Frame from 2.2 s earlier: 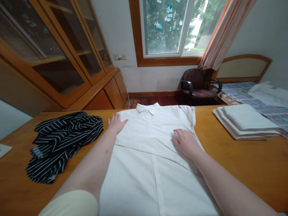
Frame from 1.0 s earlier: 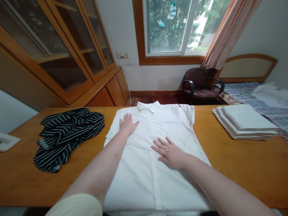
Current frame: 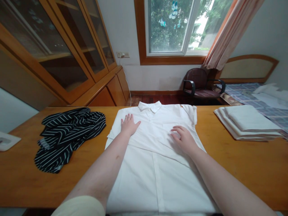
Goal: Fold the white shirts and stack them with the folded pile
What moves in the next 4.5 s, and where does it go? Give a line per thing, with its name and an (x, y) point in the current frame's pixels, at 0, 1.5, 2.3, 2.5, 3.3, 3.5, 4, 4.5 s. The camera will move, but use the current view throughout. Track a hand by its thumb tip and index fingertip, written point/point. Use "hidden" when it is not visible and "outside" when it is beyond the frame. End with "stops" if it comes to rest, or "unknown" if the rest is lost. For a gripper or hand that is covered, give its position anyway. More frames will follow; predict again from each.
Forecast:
right hand: (172, 134)/(171, 132) (193, 108)/(191, 106) (175, 135)/(170, 136) (169, 133)/(172, 132) (169, 144)/(173, 146) (169, 146)/(171, 149) (170, 142)/(164, 141) (168, 140)/(164, 140)

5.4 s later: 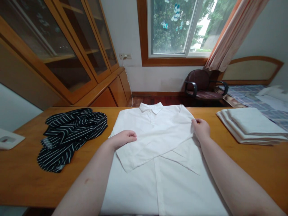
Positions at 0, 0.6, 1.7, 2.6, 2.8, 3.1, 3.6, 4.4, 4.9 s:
left hand: (138, 140)/(136, 140) (134, 141)/(132, 141) (126, 133)/(125, 134) (126, 135)/(125, 136) (128, 134)/(125, 137) stops
right hand: (193, 120)/(192, 122) (194, 119)/(193, 119) (191, 129)/(190, 128) (193, 125)/(194, 129) (193, 118)/(194, 124) (188, 116)/(189, 118) (186, 114)/(189, 119) (193, 127)/(197, 131) (188, 117)/(191, 123)

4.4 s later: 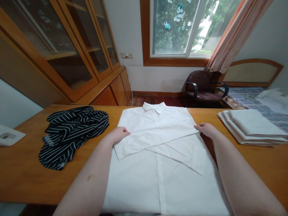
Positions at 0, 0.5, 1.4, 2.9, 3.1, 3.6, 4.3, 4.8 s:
left hand: (130, 134)/(127, 135) (130, 134)/(127, 135) (140, 133)/(142, 127) (138, 130)/(139, 128) (137, 129)/(138, 128) (136, 131)/(135, 133) (136, 134)/(137, 130) (134, 135)/(134, 132)
right hand: (194, 127)/(198, 131) (189, 117)/(192, 123) (175, 120)/(176, 114) (194, 113)/(193, 113) (188, 116)/(188, 114) (189, 116)/(188, 113) (168, 142)/(165, 135) (164, 144)/(163, 143)

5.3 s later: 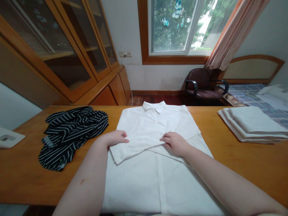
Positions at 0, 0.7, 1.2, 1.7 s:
left hand: (128, 142)/(126, 140) (148, 140)/(150, 130) unknown
right hand: (164, 144)/(160, 142) (163, 142)/(163, 129) (178, 127)/(182, 119) (182, 123)/(186, 116)

